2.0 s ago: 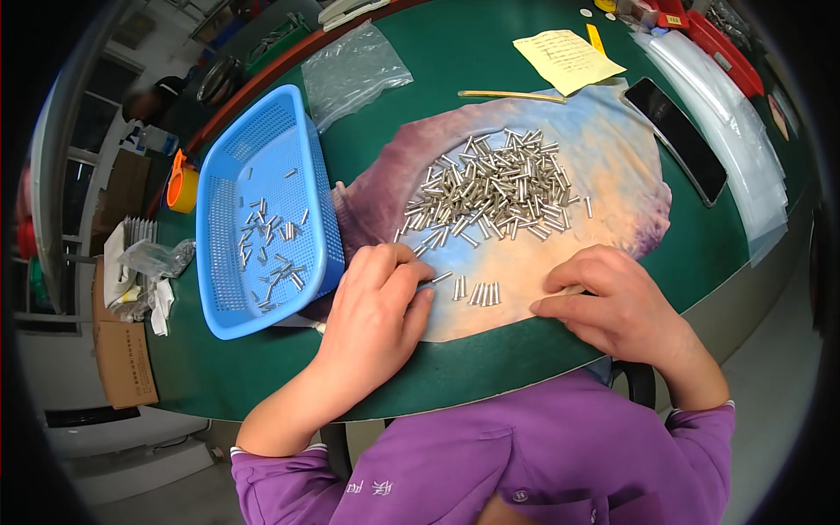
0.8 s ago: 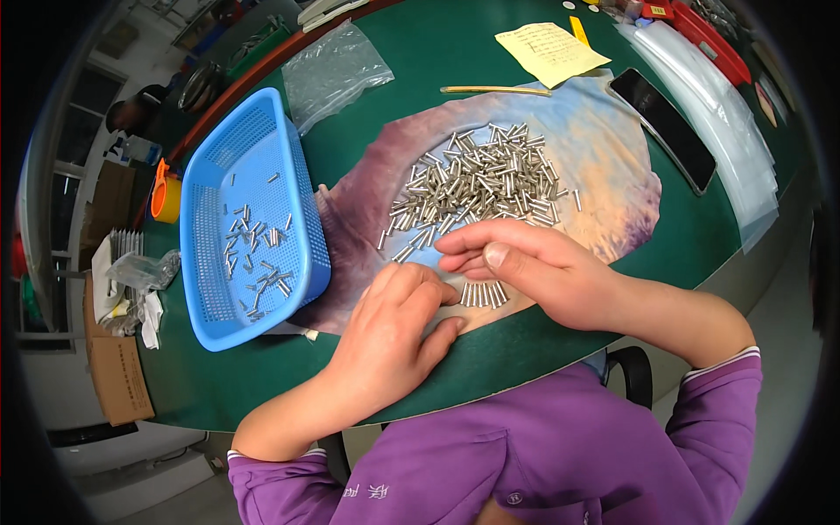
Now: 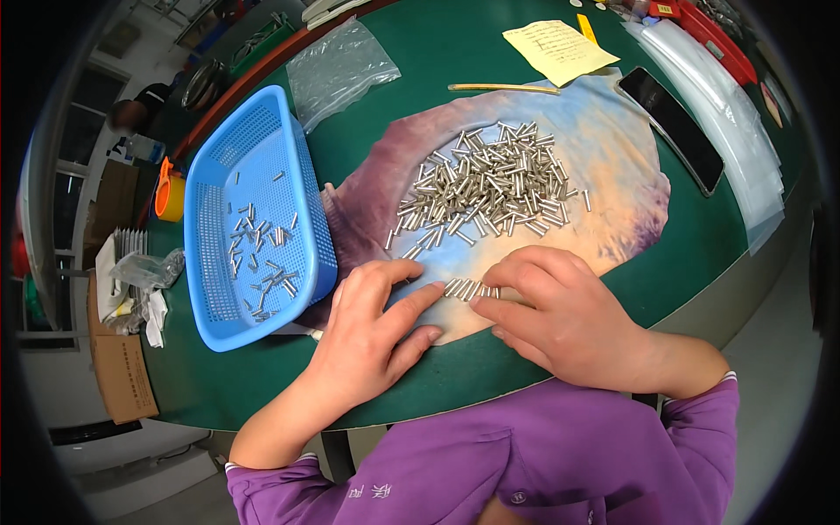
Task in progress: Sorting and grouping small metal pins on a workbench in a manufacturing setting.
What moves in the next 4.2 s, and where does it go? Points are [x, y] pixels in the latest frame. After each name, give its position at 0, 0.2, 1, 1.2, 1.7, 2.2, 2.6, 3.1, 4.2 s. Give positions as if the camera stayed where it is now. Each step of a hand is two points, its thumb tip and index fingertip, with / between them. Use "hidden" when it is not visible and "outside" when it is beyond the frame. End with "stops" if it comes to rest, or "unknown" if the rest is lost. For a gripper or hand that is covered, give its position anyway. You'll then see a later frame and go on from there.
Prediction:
small bunch of metal pins: [471, 290] [472, 287] [496, 290] [492, 290] [484, 290] [483, 298] [485, 300] [492, 297] [504, 245]
left hand: [427, 333]/[438, 288] [429, 330]/[440, 285] [485, 313]/[495, 247] [487, 308]/[490, 242] [469, 307]/[470, 241] [469, 314]/[471, 254] [472, 311]/[472, 241] [479, 311]/[466, 220] [460, 294]/[456, 214]
right hand: [507, 334]/[484, 302] [493, 342]/[468, 297] [508, 312]/[493, 276] [508, 308]/[489, 278] [506, 308]/[497, 279] [502, 312]/[497, 288] [496, 316]/[500, 290] [496, 320]/[488, 295] [514, 254]/[509, 240]

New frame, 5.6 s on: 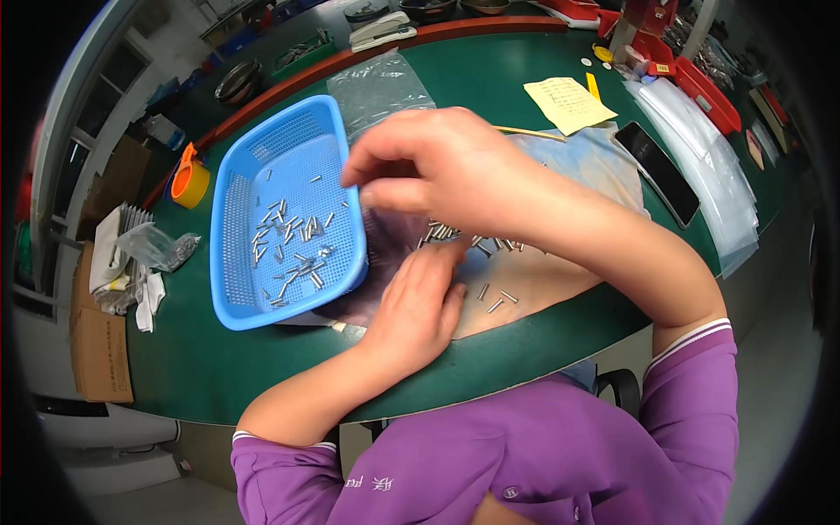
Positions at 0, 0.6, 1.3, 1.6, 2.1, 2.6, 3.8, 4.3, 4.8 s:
small bunch of metal pins: [496, 298] [478, 300] [464, 290] [466, 297] [467, 298] [466, 297] [455, 294] [456, 302] [457, 302]
left hand: [454, 288]/[462, 240] [413, 298]/[427, 233] [445, 308]/[456, 250] [445, 313]/[457, 258] [448, 303]/[459, 280] [456, 307]/[448, 292] [439, 303]/[431, 294] [438, 306]/[434, 293] [420, 295]/[417, 284]
right hand: [374, 196]/[354, 173] [493, 311]/[495, 291] [491, 281]/[485, 270] [486, 295]/[480, 282] [490, 290]/[481, 275] [474, 276]/[484, 269] [487, 304]/[482, 289] [484, 299]/[470, 289] [477, 302]/[452, 293]

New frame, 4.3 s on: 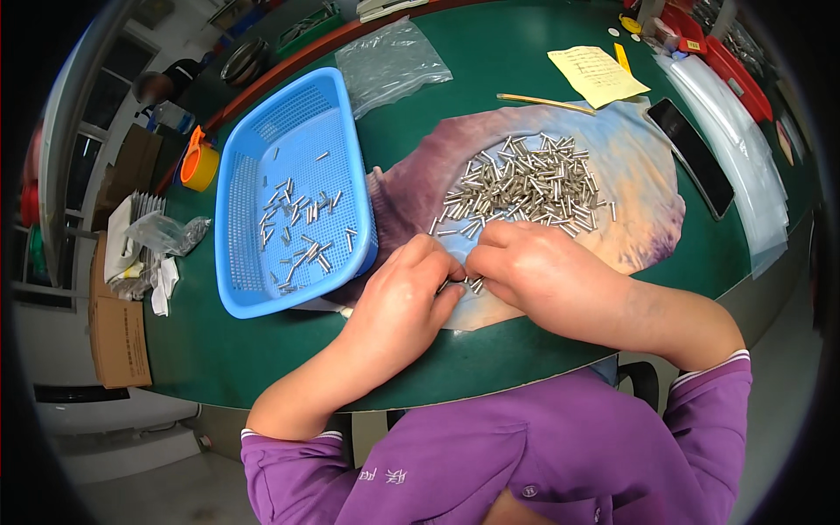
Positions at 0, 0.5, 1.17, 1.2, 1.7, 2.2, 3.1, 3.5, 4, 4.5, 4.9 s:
small bunch of metal pins: [474, 285] [474, 285] [473, 287] [473, 287] [498, 287] [510, 279] [499, 290] [497, 289] [495, 287] [498, 300] [502, 287]
left hand: [454, 289]/[450, 275] [436, 276]/[432, 265] [455, 306]/[445, 287] [456, 308]/[446, 288] [477, 318]/[476, 289] [475, 304]/[474, 255] [485, 304]/[487, 228] [485, 301]/[474, 215] [486, 297]/[464, 208] [487, 308]/[483, 211] [492, 289]/[489, 204]
right hand: [503, 283]/[489, 272] [496, 287]/[469, 276] [476, 257]/[444, 236] [475, 254]/[443, 234] [558, 259]/[539, 235] [540, 281]/[523, 260] [511, 299]/[513, 277] [505, 299]/[507, 275] [504, 298]/[503, 268] [516, 317]/[506, 298] [520, 292]/[510, 272]

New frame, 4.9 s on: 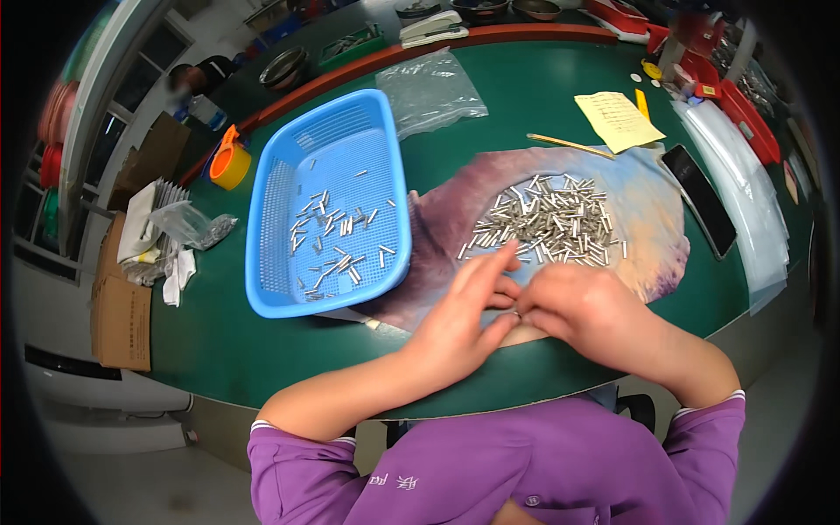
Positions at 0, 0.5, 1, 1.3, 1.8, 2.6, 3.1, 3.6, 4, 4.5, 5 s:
small bunch of metal pins: [518, 315] [569, 236] [547, 241] [370, 232] hidden hidden hidden hidden hidden hidden hidden
small bunch of metal pins: hidden hidden hidden hidden hidden [513, 289] [519, 290] [521, 293] [520, 298] [505, 300] [495, 300]
left hand: [508, 316]/[515, 238] [489, 310]/[499, 253] [501, 316]/[522, 274] [498, 314]/[516, 271] [492, 294]/[499, 230] [505, 313]/[515, 234] [502, 311]/[520, 239] [506, 313]/[513, 236] [496, 322]/[498, 239] [460, 304]/[474, 230] [457, 296]/[479, 228]
right hand: [534, 321]/[528, 302] [579, 207]/[562, 224] [552, 205]/[546, 214] [381, 237]/[370, 214] [552, 275]/[542, 251] [547, 291]/[536, 275] [552, 290]/[551, 279] [542, 307]/[543, 283] [554, 307]/[557, 289] [544, 311]/[544, 305] [540, 307]/[535, 296]

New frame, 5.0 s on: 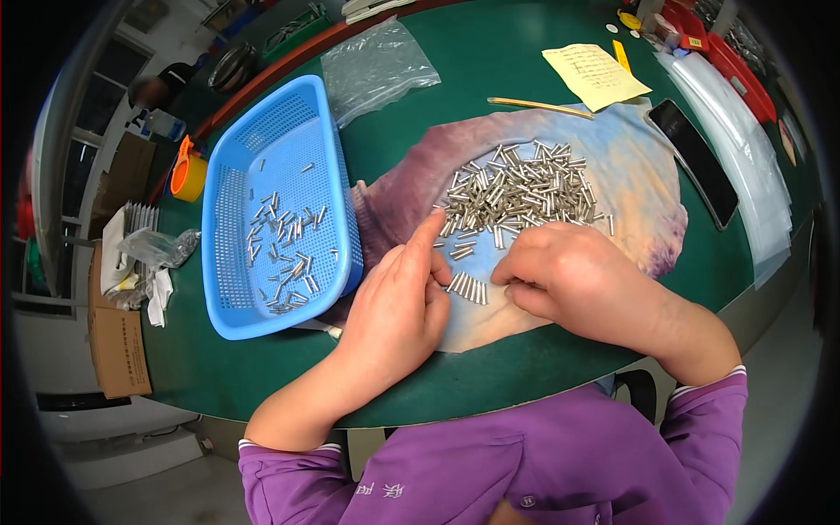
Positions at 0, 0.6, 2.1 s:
small bunch of metal pins: [467, 287] [498, 284] [494, 291]
left hand: [425, 287]/[439, 210] [468, 308]/[466, 212] [482, 303]/[462, 212]
right hand: [518, 293]/[510, 281] [533, 280]/[522, 265] [507, 305]/[506, 283]

